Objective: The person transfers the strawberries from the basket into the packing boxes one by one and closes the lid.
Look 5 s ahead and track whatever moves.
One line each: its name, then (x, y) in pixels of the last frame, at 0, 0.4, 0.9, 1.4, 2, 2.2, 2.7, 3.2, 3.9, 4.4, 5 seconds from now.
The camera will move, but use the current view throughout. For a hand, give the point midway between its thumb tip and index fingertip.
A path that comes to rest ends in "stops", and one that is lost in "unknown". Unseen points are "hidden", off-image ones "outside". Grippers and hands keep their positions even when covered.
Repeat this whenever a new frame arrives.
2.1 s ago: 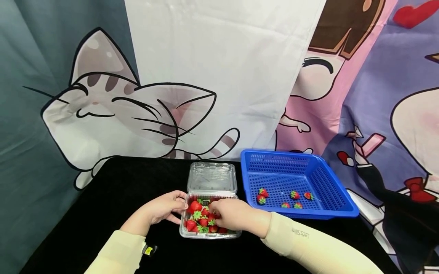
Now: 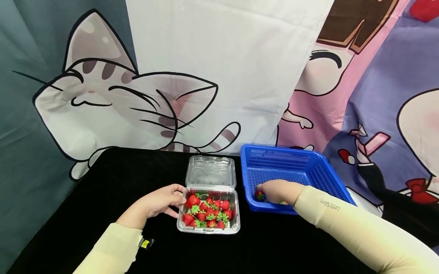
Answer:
red strawberry: (259, 196) (259, 196) (260, 196) (261, 197) (266, 189) (265, 180) (249, 176) (209, 204) (201, 214) stops
right hand: (262, 198) (260, 196) (261, 198) (261, 199) (264, 196) (263, 189) (245, 181) (206, 207) (198, 218) (201, 219) (212, 204)

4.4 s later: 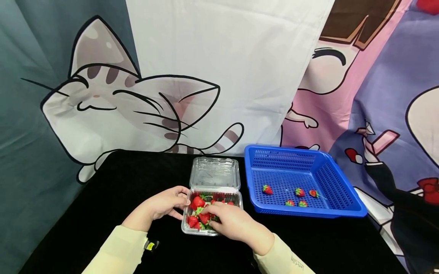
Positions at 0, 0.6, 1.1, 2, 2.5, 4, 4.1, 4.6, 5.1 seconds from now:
red strawberry: (300, 193) (300, 193) (300, 193) (300, 193) (300, 193) (297, 189) (296, 185) (293, 169) (279, 165)
right hand: (205, 221) (216, 206) (222, 202) (282, 185) (303, 188) (299, 190) (297, 188) (291, 173) (275, 169)

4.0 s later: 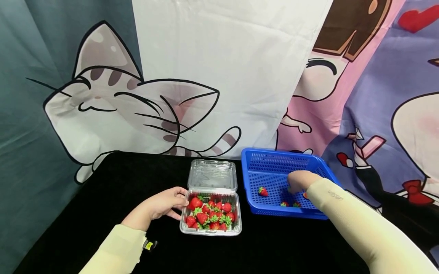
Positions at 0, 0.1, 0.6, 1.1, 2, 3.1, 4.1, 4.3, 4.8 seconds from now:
red strawberry: (292, 190) (291, 187) (287, 170) (275, 166) (219, 213) (214, 216) stops
right hand: (293, 192) (291, 190) (286, 175) (271, 170) (217, 213) (213, 209) (216, 203) (222, 204) (253, 205)

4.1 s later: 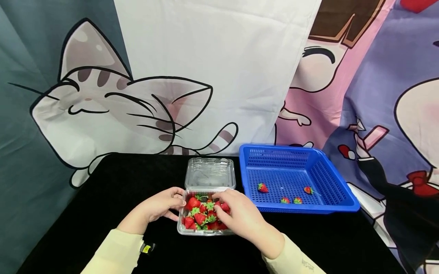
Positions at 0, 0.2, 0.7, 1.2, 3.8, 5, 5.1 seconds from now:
red and yellow strawberry: (309, 190) (309, 190) (309, 190) hidden hidden (254, 187) (246, 194)
right hand: (213, 204) (219, 204) (251, 204) (294, 183) unknown

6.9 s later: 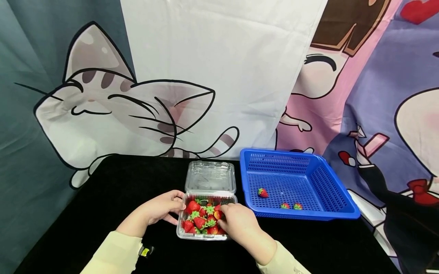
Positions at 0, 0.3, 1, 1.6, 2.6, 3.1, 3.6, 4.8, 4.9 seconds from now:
red strawberry: (263, 193) (263, 193) (263, 193) (263, 193) (263, 193) (263, 193) (261, 191) (264, 185) (263, 182)
right hand: (219, 219) (218, 218) (221, 214) (248, 206) (269, 195) (267, 195) (263, 194) (267, 188) (266, 186)

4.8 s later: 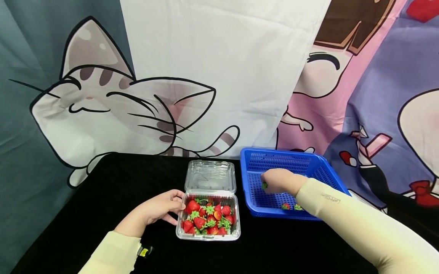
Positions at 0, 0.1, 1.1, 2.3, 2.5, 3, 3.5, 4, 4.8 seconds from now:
red strawberry: (265, 185) (264, 182) (229, 214) (219, 225) stops
right hand: (268, 188) (267, 186) (227, 214) (217, 226) (218, 226) (221, 224) (222, 218) (241, 212) (291, 200)

